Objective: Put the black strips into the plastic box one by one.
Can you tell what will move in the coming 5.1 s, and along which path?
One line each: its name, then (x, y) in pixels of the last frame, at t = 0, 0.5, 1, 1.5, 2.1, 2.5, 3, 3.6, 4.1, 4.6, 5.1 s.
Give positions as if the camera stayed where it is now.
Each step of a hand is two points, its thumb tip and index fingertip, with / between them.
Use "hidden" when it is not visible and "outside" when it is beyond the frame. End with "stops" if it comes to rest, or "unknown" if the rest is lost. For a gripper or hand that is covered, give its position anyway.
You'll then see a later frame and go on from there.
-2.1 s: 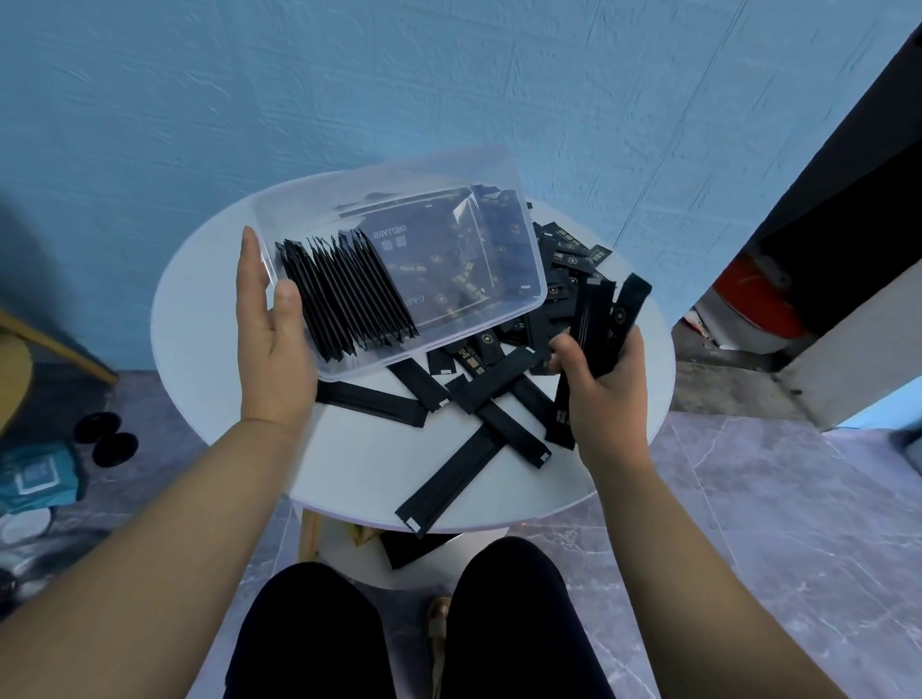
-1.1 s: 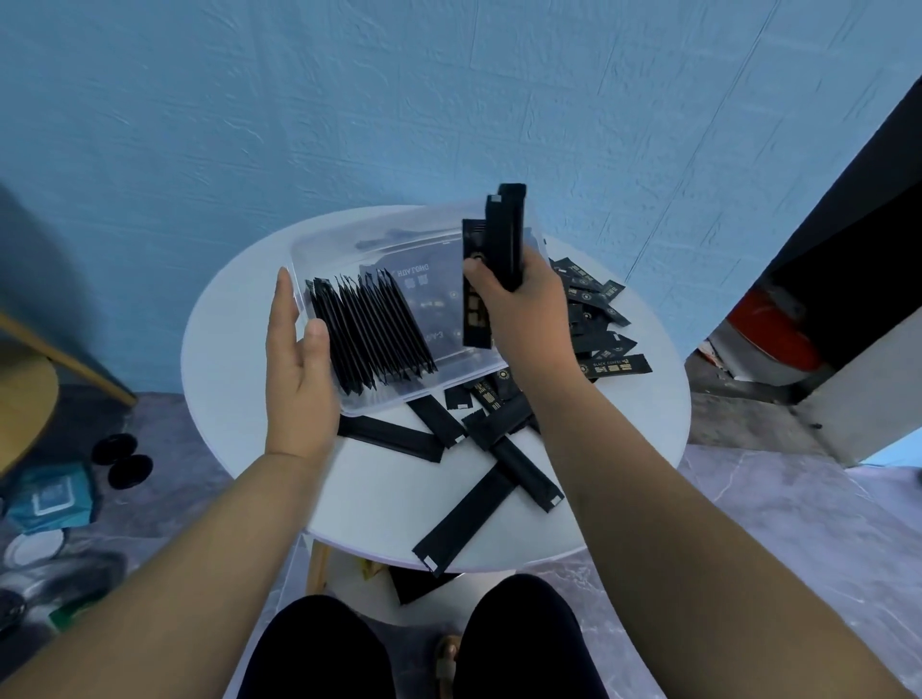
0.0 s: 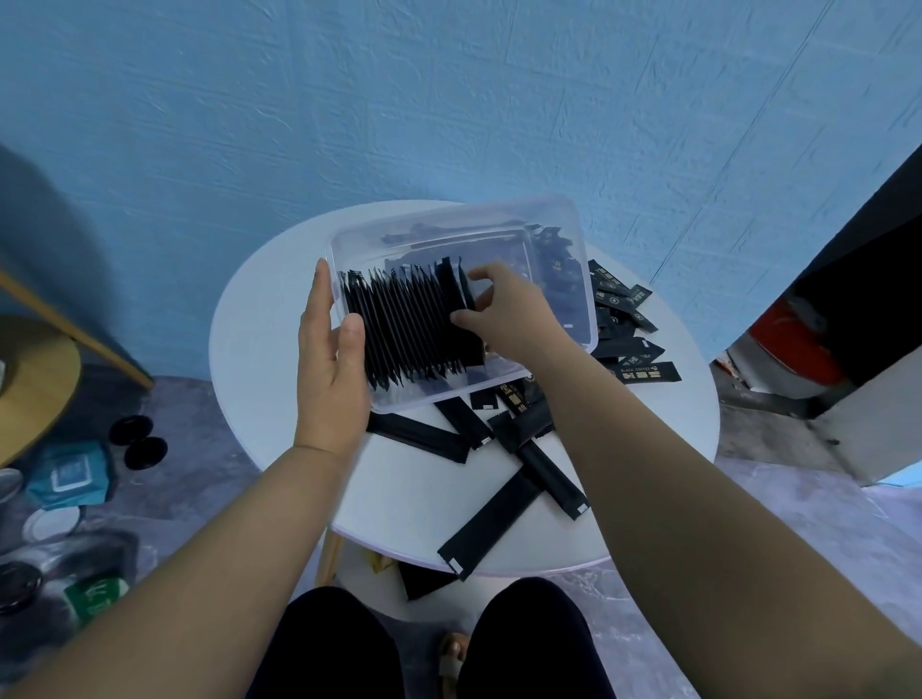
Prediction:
bunch of black strips: (493, 519) (493, 519) (493, 519) (468, 506) (536, 464) (529, 491) (542, 463) (529, 464) (555, 390) (486, 279) (474, 297)
right hand: (449, 310)/(466, 271) (452, 305)/(457, 288) (485, 517)/(469, 476) (465, 501)/(453, 488) (496, 476)/(519, 401) (546, 442)/(532, 403) (544, 458)/(545, 427) (506, 473)/(527, 448) (534, 407)/(548, 397) (472, 288)/(473, 275) (466, 303)/(478, 284)

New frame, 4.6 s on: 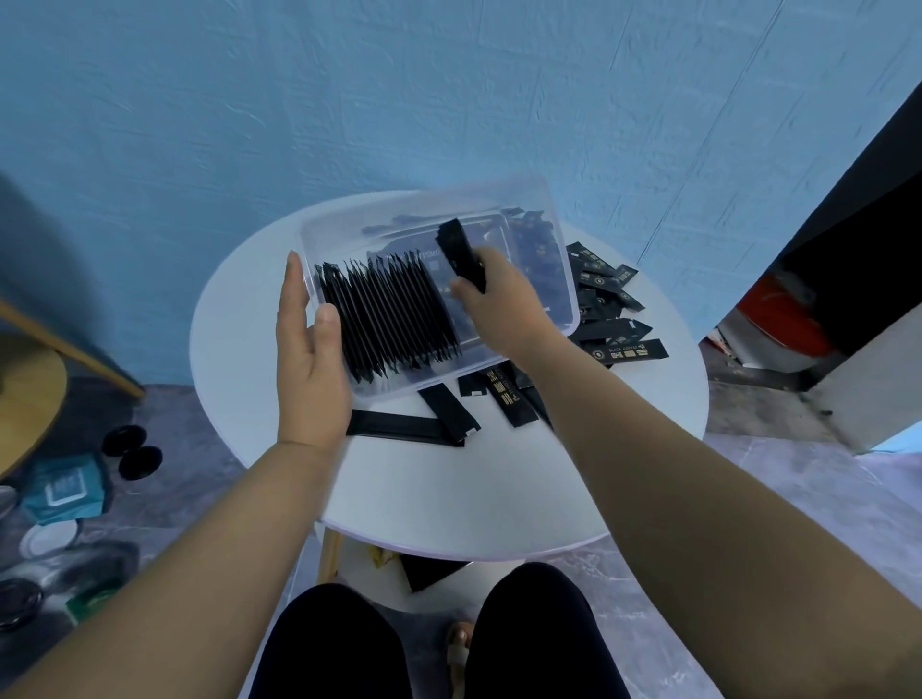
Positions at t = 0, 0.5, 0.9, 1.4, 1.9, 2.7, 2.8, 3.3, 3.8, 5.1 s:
clear plastic box: (438, 285) (438, 287) (437, 286) (437, 286) (438, 286) (425, 279) (416, 278) (422, 280) (434, 285) (435, 291)
bunch of black strips: (467, 264) (457, 283) (447, 289) (452, 298) hidden hidden hidden hidden hidden hidden
bunch of black strips: hidden hidden hidden hidden hidden (579, 421) (579, 417) (431, 434) (469, 440) (523, 255)
left hand: (325, 302)/(294, 256) (326, 301)/(292, 254) (325, 301)/(293, 254) (326, 304)/(292, 256) (324, 303)/(291, 256) (304, 304)/(273, 259) (297, 302)/(264, 258) (305, 304)/(272, 259) (319, 305)/(288, 259) (322, 305)/(290, 256)
right hand: (452, 274)/(454, 260) (448, 290)/(460, 269) (439, 276)/(458, 257) (436, 280)/(450, 270) (442, 286)/(455, 268) (588, 434)/(577, 423) (582, 432)/(579, 425) (434, 449)/(434, 396) (481, 464)/(458, 409) (494, 247)/(507, 228)

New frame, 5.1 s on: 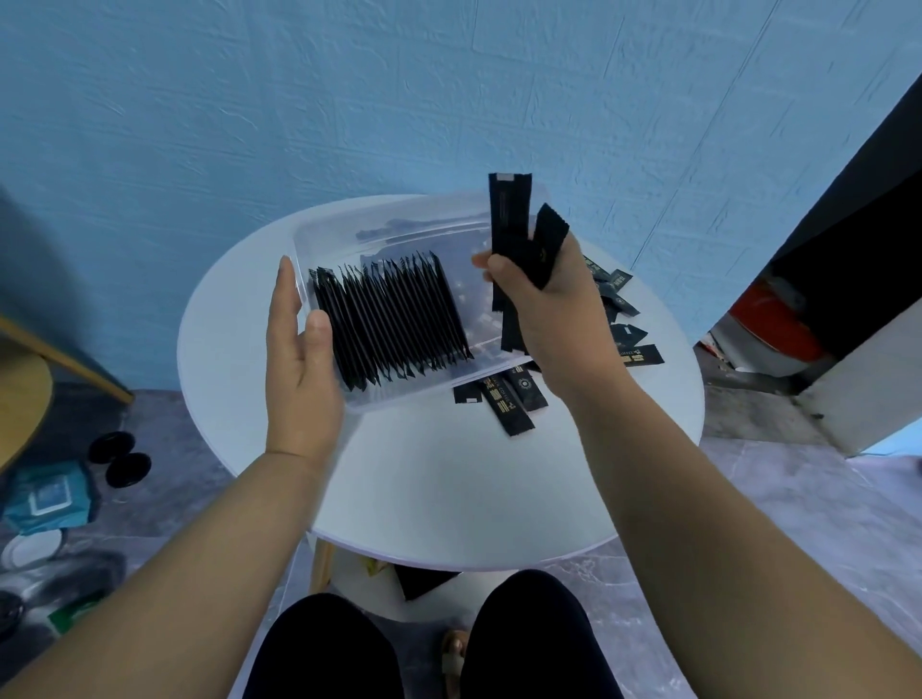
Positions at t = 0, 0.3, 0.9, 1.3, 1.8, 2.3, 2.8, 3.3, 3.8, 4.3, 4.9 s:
clear plastic box: (429, 295) (434, 294) (436, 296) (436, 295) (437, 295) (436, 296) (408, 285) (407, 261) (436, 284) (442, 286) (444, 286)
bunch of black strips: (519, 259) (494, 277) (482, 297) (470, 302) hidden hidden hidden hidden hidden hidden hidden
bunch of black strips: hidden hidden hidden hidden hidden hidden hidden (541, 423) (543, 417) (542, 389) (549, 422)
left hand: (314, 310)/(282, 260) (317, 309)/(287, 260) (320, 309)/(290, 258) (322, 313)/(293, 261) (322, 313)/(292, 261) (320, 314)/(291, 263) (287, 309)/(253, 263) (292, 284)/(255, 246) (325, 305)/(289, 262) (333, 301)/(299, 259) (335, 302)/(297, 257)
right hand: (490, 252)/(502, 232) (471, 267)/(486, 242) (476, 275)/(472, 284) (476, 272)/(470, 266) (474, 284)/(463, 271) (459, 279)/(472, 272) (551, 361)/(569, 331) (530, 448)/(517, 382) (550, 412)/(551, 369) (550, 397)/(537, 379) (504, 439)/(581, 373)

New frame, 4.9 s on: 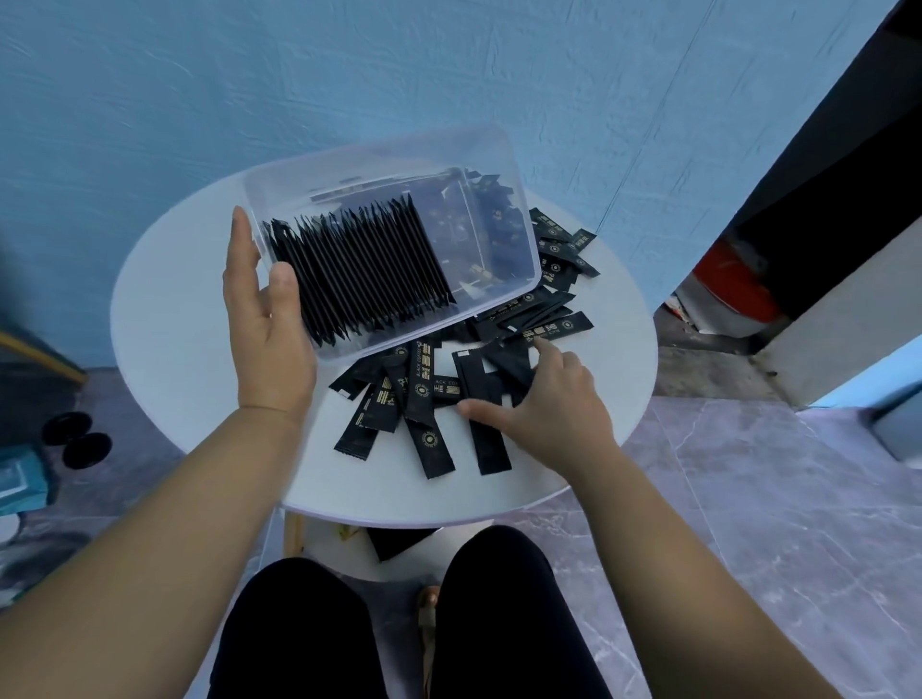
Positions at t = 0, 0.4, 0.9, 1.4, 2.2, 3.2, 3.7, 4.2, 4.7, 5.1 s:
bunch of black strips: (504, 382) (531, 384) (543, 360) (510, 173) (445, 249) hidden hidden hidden hidden hidden
bunch of black strips: (424, 411) (424, 411) (424, 411) (424, 411) (424, 411) (424, 411) (484, 406) (507, 394) (500, 409) (492, 412)
right hand: (459, 400)/(537, 333) (506, 382)/(527, 350) (531, 362)/(538, 362) (480, 179)/(484, 167) (447, 243)/(450, 225) (475, 234)/(467, 235) (465, 440)/(445, 399) (493, 362)/(513, 322) (516, 397)/(505, 373) (451, 438)/(486, 351)

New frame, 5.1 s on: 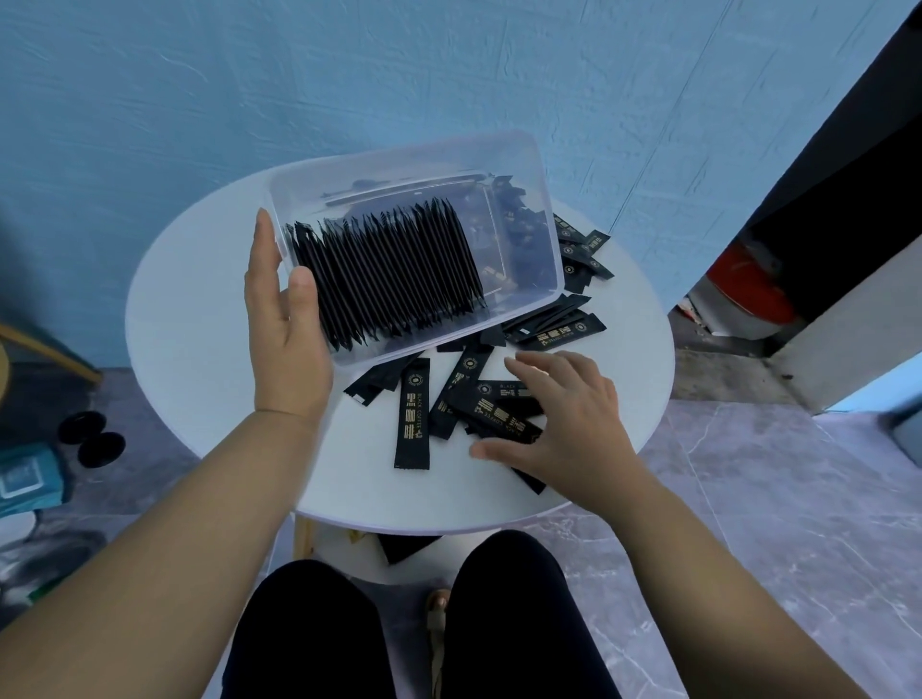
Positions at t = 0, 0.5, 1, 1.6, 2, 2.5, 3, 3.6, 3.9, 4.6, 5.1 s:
bunch of black strips: (507, 418) (517, 380) (538, 291) (481, 249) (487, 250) (480, 254) (482, 256) hidden hidden hidden hidden
bunch of black strips: hidden (518, 400) (518, 400) (518, 400) (518, 400) (518, 400) (518, 400) (518, 400) (517, 414) (478, 423) (480, 418)
left hand: (296, 268)/(259, 219) (296, 270)/(260, 220) (299, 271)/(264, 219) (306, 274)/(275, 214) (312, 274)/(278, 216) (311, 275)/(276, 218) (312, 275)/(281, 216) (301, 270)/(269, 213) (293, 270)/(256, 220) stops
right hand: (466, 444)/(500, 355) (496, 391)/(502, 381) (509, 291)/(510, 284) (489, 235)/(494, 200) (495, 248)/(497, 218) (486, 240)/(490, 218) (487, 241)/(491, 223) (513, 313)/(505, 305) (507, 429)/(497, 384) (481, 434)/(482, 397) (464, 428)/(480, 407)

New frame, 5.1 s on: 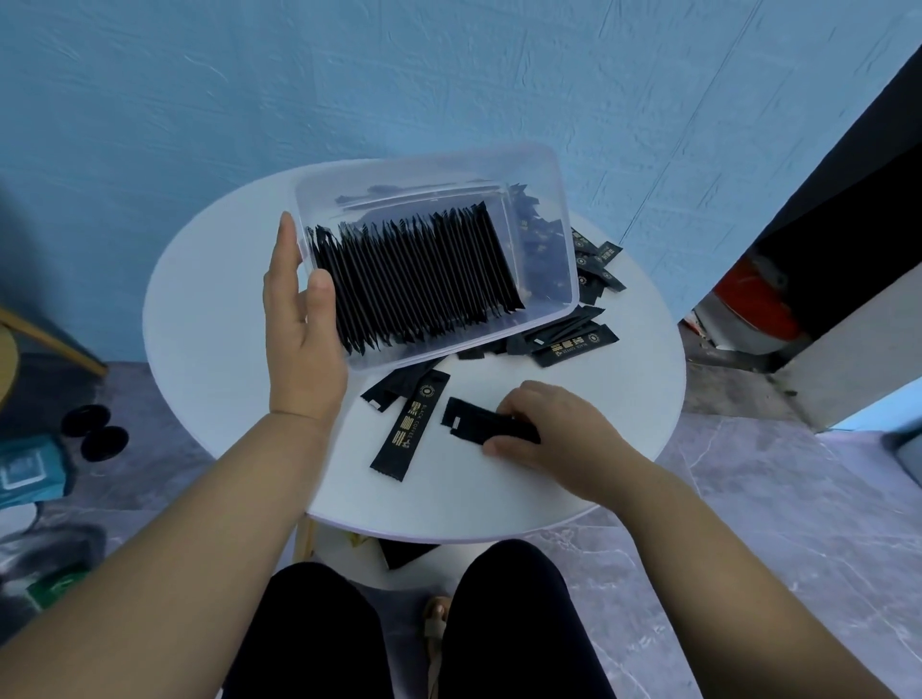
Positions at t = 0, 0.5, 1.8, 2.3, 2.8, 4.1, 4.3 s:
bunch of black strips: (493, 427) (558, 217) hidden hidden hidden hidden hidden
bunch of black strips: (411, 424) (411, 424) (411, 424) (450, 444) (499, 435) (515, 395) (539, 337)
left hand: (317, 271)/(283, 220) (321, 274)/(292, 216) (302, 271)/(267, 217) (295, 270)/(263, 220) (304, 272)/(273, 223) stops
right hand: (477, 436)/(492, 415) (556, 221)/(548, 204) (497, 359)/(485, 349) (448, 461)/(424, 427) (482, 437)/(517, 390) (522, 414)/(522, 400) (524, 359)/(527, 349)

